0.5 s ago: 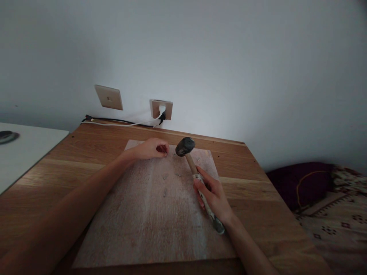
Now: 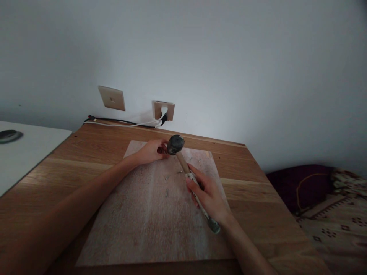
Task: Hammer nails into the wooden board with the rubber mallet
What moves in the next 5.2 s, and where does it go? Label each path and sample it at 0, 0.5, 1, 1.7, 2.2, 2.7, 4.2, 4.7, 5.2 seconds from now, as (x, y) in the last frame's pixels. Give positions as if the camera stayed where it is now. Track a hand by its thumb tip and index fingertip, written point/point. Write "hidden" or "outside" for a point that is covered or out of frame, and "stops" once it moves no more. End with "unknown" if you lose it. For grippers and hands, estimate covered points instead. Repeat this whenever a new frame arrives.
rubber mallet with black head and white handle: (190, 177) (188, 179) (188, 180) (203, 173) (202, 174) (199, 174) (178, 182) (183, 177) (182, 179)
right hand: (185, 177)/(183, 164) (183, 179)/(182, 166) (184, 181)/(182, 168) (199, 170)/(198, 159) (198, 172)/(197, 160) (195, 173)/(194, 161) (172, 181)/(173, 169) (179, 176)/(180, 163) (177, 178)/(177, 166)

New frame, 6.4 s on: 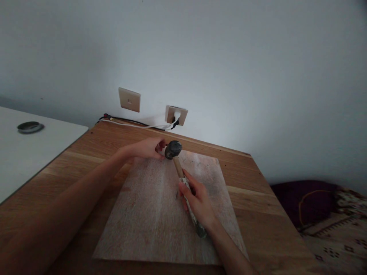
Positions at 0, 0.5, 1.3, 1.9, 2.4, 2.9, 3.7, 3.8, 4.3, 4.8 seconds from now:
rubber mallet with black head and white handle: (183, 182) (197, 176) (193, 178) (183, 178) (171, 179) (210, 213) (205, 215) (215, 203) stops
pale wooden board: (176, 199) (176, 199) (176, 199) (176, 199) (176, 199) (176, 199) (176, 199) (179, 198) (228, 202) (246, 202)
left hand: (163, 158)/(164, 152) (174, 194)/(173, 198) (157, 154)/(160, 154) (158, 156)/(162, 152) (157, 158)/(160, 148) (158, 157)/(162, 148) (135, 207)/(141, 193) (139, 205)/(143, 193) (198, 226)/(197, 202) (226, 241)/(224, 217)
right hand: (179, 181)/(178, 169) (193, 173)/(190, 165) (190, 176)/(189, 163) (181, 177)/(180, 164) (168, 179)/(169, 166) (201, 210)/(204, 205) (203, 218)/(203, 204) (208, 230)/(207, 214) (260, 231)/(255, 220) (297, 250)/(292, 230)

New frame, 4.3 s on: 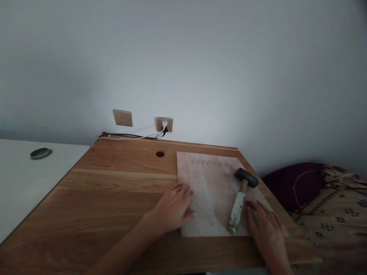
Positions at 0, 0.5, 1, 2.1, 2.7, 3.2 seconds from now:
pale wooden board: (220, 192) (237, 190) (187, 188) (170, 189) stops
left hand: (195, 215)/(192, 195) (218, 223)/(216, 204) (152, 216)/(158, 201) (151, 157)/(154, 160) (160, 156)/(159, 159) unknown
right hand: (249, 211)/(246, 204) (286, 225)/(280, 208) (231, 218)/(230, 207) (196, 157)/(191, 156) (190, 154)/(185, 156) (181, 153)/(177, 154)

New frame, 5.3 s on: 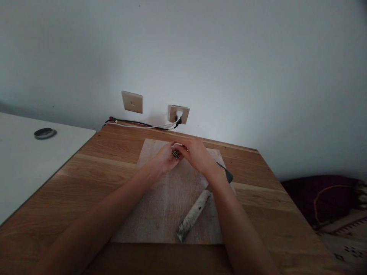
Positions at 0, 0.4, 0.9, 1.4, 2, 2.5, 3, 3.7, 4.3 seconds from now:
rubber mallet with black head and white handle: (205, 196) (205, 196) (205, 196) (205, 196) (205, 196) (205, 196) (205, 196) (220, 210) (231, 213)
pale wooden board: (179, 189) (179, 189) (179, 189) (183, 188) (151, 179) (131, 173) (158, 181) (182, 195) (182, 195)
bunch of small metal nails: hidden hidden (181, 167) (188, 175) stops
right hand: (176, 146)/(170, 146) (189, 134)/(184, 135) (196, 134)/(190, 132) (237, 207)/(235, 196) (198, 212)/(197, 197) (177, 211)/(177, 192) (207, 212)/(203, 202) (209, 214)/(206, 218) (226, 223)/(228, 202)

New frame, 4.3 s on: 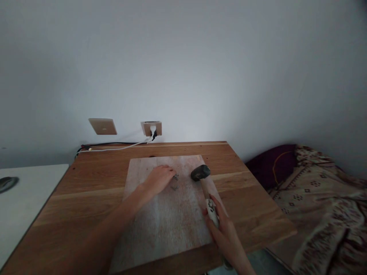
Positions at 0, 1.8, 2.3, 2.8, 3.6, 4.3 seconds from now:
rubber mallet with black head and white handle: (210, 205) hidden (210, 202) (209, 187) (210, 191) (212, 192)
left hand: (171, 175)/(175, 179) (188, 165)/(193, 164) (188, 166)/(192, 165) (190, 167)/(193, 162) (174, 177)/(175, 178) (177, 174)/(181, 176)

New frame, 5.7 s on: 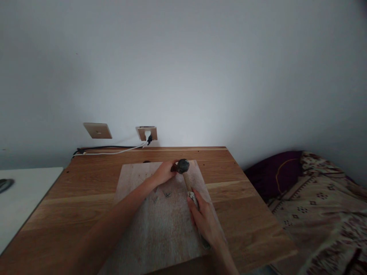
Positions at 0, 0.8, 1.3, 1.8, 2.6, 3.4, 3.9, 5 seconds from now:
rubber mallet with black head and white handle: (192, 197) (197, 203) (195, 204) (185, 198) (192, 203) (192, 204) (190, 204) (185, 198)
left hand: (175, 173)/(182, 164) (164, 180)/(170, 179) (170, 173)/(173, 173) (162, 183)/(165, 182) (163, 193)/(165, 193) (162, 175)/(166, 175) (163, 173)/(166, 173) (162, 185)/(164, 185)
right hand: (189, 197)/(186, 191) (192, 203)/(191, 198) (190, 203)/(189, 200) (181, 197)/(181, 192) (187, 203)/(187, 197) (187, 203)/(187, 199) (186, 204)/(186, 199) (179, 198)/(179, 194)

